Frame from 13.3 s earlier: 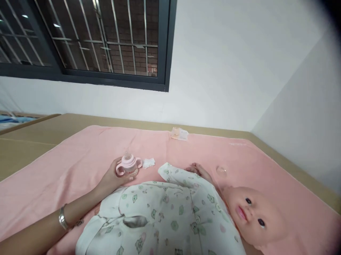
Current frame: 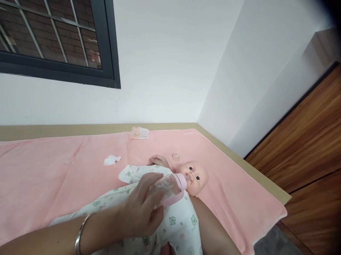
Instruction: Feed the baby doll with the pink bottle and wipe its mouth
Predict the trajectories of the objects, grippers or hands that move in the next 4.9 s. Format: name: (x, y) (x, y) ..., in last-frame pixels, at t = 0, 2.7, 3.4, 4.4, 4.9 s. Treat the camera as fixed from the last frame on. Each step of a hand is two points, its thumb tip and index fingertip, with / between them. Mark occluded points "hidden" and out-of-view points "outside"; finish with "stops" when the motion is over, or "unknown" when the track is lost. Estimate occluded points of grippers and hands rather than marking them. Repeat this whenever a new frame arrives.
baby doll in white printed onesie: (149, 209) (155, 215) (158, 210) (159, 216) (159, 219)
left hand: (157, 200)/(166, 196) (148, 198)/(155, 186) (152, 195)/(160, 186) (154, 199)/(161, 194) (153, 198)/(161, 196)
right hand: (151, 160)/(150, 160) (158, 175)/(161, 175) (157, 170)/(156, 167) (152, 161)/(151, 161) (151, 161)/(150, 161)

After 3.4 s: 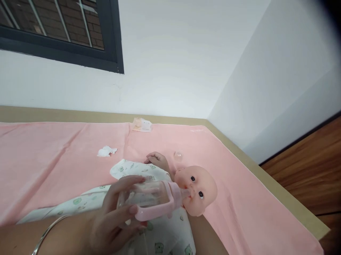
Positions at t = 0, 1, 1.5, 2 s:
baby doll in white printed onesie: (147, 221) (148, 226) (147, 229) (147, 230)
left hand: (135, 210)/(140, 207) (136, 216)/(141, 217) (134, 215)/(141, 221) (132, 213)/(140, 224)
right hand: (152, 170)/(152, 167) (148, 158)/(148, 158) stops

